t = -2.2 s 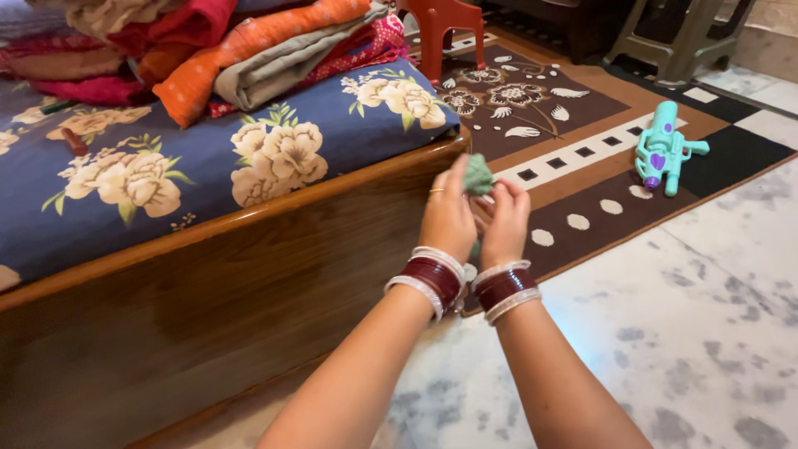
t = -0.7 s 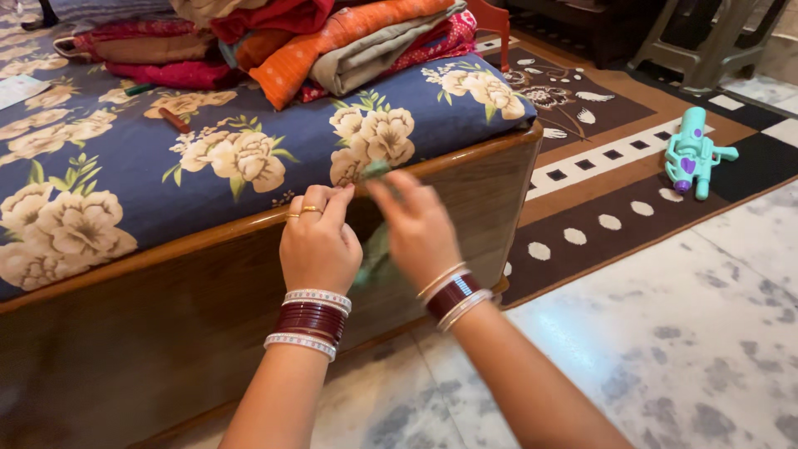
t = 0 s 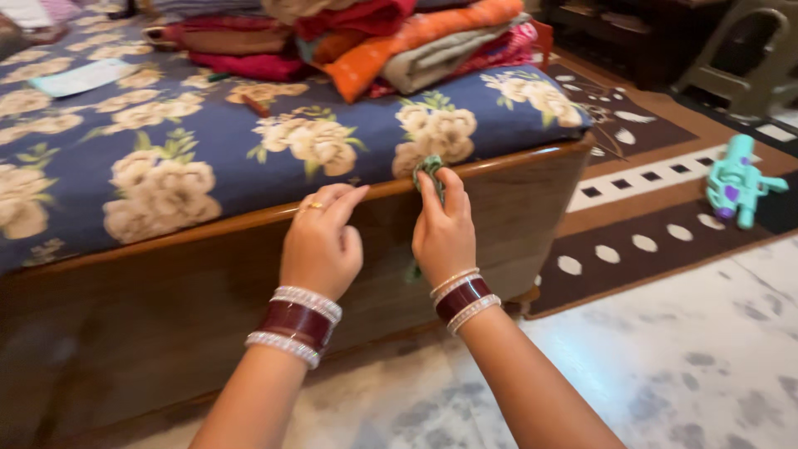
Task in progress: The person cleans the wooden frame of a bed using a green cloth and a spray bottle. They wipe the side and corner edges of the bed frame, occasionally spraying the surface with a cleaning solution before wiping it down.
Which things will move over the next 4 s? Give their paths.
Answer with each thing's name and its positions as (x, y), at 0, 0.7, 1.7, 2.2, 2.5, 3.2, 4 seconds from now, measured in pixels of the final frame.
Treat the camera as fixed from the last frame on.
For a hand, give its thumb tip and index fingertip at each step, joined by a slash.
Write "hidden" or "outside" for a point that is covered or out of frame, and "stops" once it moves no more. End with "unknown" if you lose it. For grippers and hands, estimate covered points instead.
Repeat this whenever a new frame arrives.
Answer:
green cloth: (429, 175) (289, 206) (367, 201) (446, 217) (353, 263) (339, 281) (358, 352)
left hand: (341, 227)/(362, 191) (86, 256)/(100, 219) (153, 259)/(117, 225) (171, 265)/(127, 222) (173, 268)/(128, 227) (173, 273)/(122, 232) (180, 277)/(129, 241)
right hand: (429, 207)/(422, 173) (296, 241)/(276, 205) (332, 250)/(338, 208) (430, 250)/(433, 214) (331, 305)/(343, 272) (334, 321)/(328, 290) (371, 373)/(347, 362)

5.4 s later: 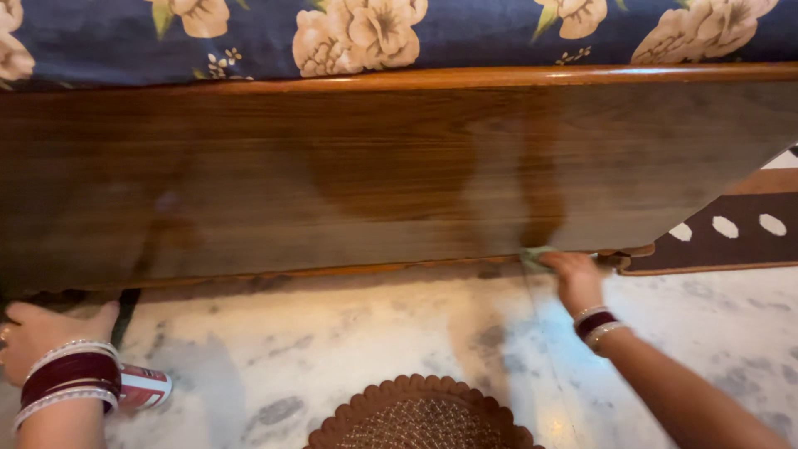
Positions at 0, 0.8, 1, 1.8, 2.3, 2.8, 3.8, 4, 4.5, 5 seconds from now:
green cloth: (536, 258) (504, 295) (553, 321) outside hidden hidden hidden hidden hidden hidden
white spray bottle with red label: (130, 387) (98, 383) (98, 389) (617, 428) hidden hidden hidden hidden hidden hidden
left hand: (113, 307)/(20, 319) (66, 368)/(32, 392) (73, 371)/(34, 389) (574, 379)/(536, 361) unknown
right hand: (559, 268)/(542, 256) (520, 299)/(503, 282) (570, 319)/(556, 298) outside unknown

